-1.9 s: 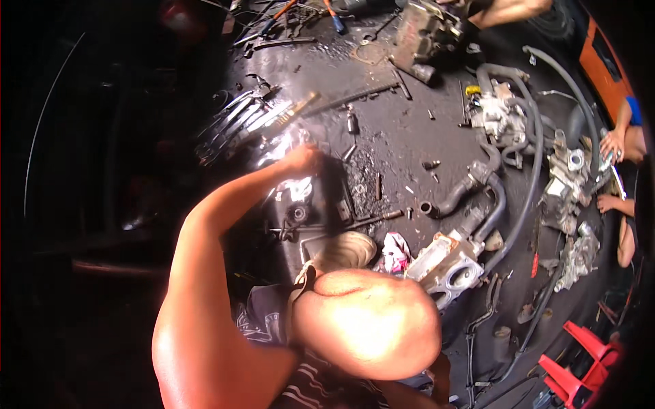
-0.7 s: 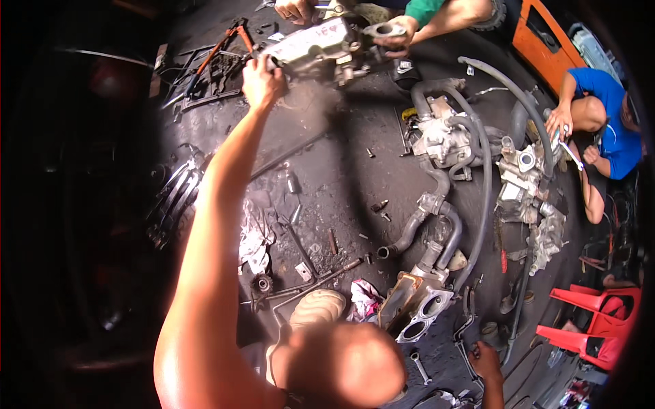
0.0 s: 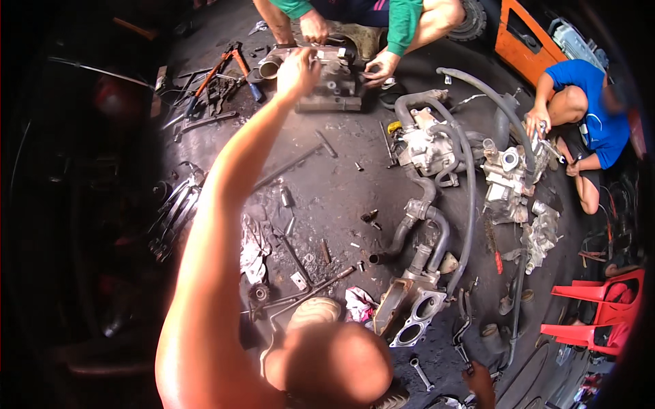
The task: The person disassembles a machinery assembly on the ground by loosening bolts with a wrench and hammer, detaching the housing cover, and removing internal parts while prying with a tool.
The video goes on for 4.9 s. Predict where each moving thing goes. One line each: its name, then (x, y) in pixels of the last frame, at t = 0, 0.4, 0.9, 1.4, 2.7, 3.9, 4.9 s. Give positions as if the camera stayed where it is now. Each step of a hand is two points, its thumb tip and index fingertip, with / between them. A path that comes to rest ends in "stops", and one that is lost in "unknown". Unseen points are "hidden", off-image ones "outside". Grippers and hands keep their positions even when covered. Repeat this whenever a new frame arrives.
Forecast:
metal engine block assembly: (325, 79) (339, 86) (339, 86) (339, 86) (339, 86) (339, 86) (351, 88)
large silver combination wrench: (464, 356) outside (425, 382) (409, 373) (415, 369) (453, 361) (447, 363)
left hand: (324, 66)/(319, 55) (333, 226)/(345, 215) (351, 226)/(367, 220) (327, 215)/(335, 206) (321, 216)/(328, 205) (298, 160)/(293, 152) (331, 73)/(313, 43)
right hand: (462, 376)/(468, 368) (444, 401)/(450, 395) (434, 388)/(440, 384) (416, 383)/(425, 378) (417, 383)/(422, 379) (456, 372)/(460, 375) (439, 369)/(441, 371)

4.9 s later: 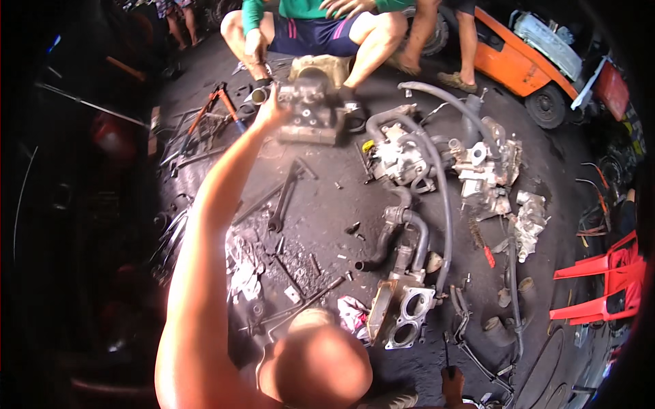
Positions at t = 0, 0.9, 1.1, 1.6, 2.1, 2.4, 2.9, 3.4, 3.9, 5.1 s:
metal engine block assembly: (309, 110) (291, 107) stops
large silver combination wrench: (447, 358) (427, 369) (421, 358) (406, 350) (448, 348) (441, 364) (418, 363) (414, 365) (423, 358) (417, 347)
left hand: (286, 99)/(268, 73) (396, 301)/(423, 295) (415, 323)/(437, 314) (406, 331)/(430, 313) (404, 328)/(438, 313) (404, 328)/(436, 312) (404, 328)/(435, 315) (403, 327)/(434, 315) (405, 327)/(435, 314) (407, 332)/(428, 321)
right hand: (441, 366)/(444, 367) (436, 386)/(434, 378) (430, 370)/(431, 361) (416, 365)/(416, 354) (439, 355)/(438, 353) (434, 343)/(436, 341) (422, 346)/(423, 341) (418, 344)/(421, 340) (427, 344)/(425, 340) (414, 354)/(418, 341)

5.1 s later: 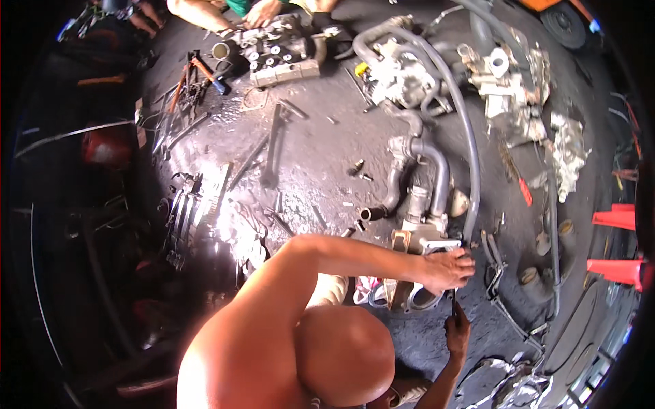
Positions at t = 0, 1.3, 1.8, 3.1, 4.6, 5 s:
large silver combination wrench: (454, 305) (473, 279) (473, 292) stops
dark steel wrench: hidden (341, 187) (341, 213) (476, 313) (431, 333) (445, 314)
left hand: (440, 292)/(465, 279) (302, 113)/(303, 115) (349, 215)/(332, 203) (464, 272)/(469, 266) (451, 246)/(464, 236) (450, 242)/(462, 233)
right hand: (450, 316)/(454, 299) (486, 285)/(501, 270) (470, 311)/(483, 298) (478, 321)/(475, 314) (422, 347)/(431, 329) (427, 343)/(445, 320)

